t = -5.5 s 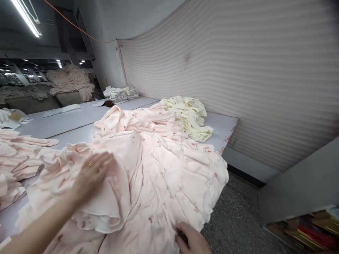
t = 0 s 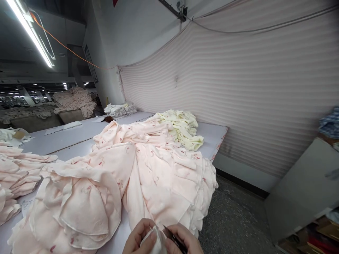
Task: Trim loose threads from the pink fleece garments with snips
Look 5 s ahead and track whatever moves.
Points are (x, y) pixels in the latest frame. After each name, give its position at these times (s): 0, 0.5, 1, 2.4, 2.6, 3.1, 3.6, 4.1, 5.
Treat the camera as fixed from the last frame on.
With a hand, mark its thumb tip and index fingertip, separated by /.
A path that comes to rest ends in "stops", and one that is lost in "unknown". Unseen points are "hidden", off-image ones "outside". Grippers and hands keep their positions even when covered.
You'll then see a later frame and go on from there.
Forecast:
black thread snips: hidden (174, 235) (205, 219) (196, 208) (190, 212) (187, 231) (191, 240) (184, 239) (188, 223)
pink fleece garment: (154, 208) (155, 206) (167, 209) (153, 208) (153, 195) (157, 197) (152, 202) (152, 202) (155, 201)

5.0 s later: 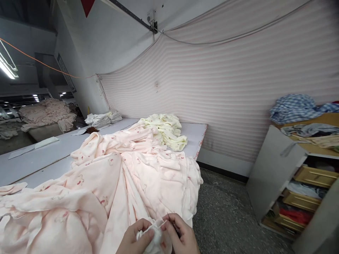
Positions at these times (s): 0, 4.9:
black thread snips: (175, 227) (146, 223)
left hand: (156, 229)/(153, 237) (110, 224)/(113, 206)
right hand: (165, 219)/(162, 225) (135, 220)/(137, 227)

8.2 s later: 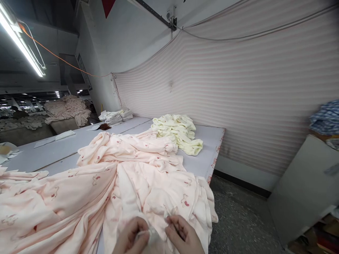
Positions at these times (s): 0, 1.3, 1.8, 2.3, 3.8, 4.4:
black thread snips: (177, 229) (178, 212) (180, 215) (172, 223) (176, 223) (192, 213)
pink fleece garment: (135, 210) (139, 200) (138, 201) (137, 202) (141, 203) (100, 207)
left hand: (146, 228)/(143, 234) (162, 218)/(164, 215) (159, 216)/(160, 220) (160, 221)/(164, 223) (163, 212)/(164, 221) (83, 170)/(87, 170)
right hand: (167, 225)/(166, 223) (170, 206)/(170, 215) (171, 216)/(170, 212) (167, 220)/(163, 220) (170, 221)/(167, 218) (187, 208)/(184, 220)

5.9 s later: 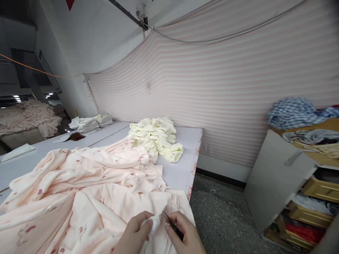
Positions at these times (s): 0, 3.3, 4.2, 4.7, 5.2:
black thread snips: (174, 226) (178, 233) (178, 241) (176, 246) (171, 233)
pink fleece garment: hidden outside (134, 232) (136, 230) (139, 233)
left hand: (155, 219)/(157, 228) outside outside/(136, 246) (137, 253)/(137, 243) outside
right hand: (167, 225)/(166, 226) (170, 228)/(172, 237) (171, 242)/(170, 242) (174, 246)/(167, 241) (164, 236)/(165, 242)

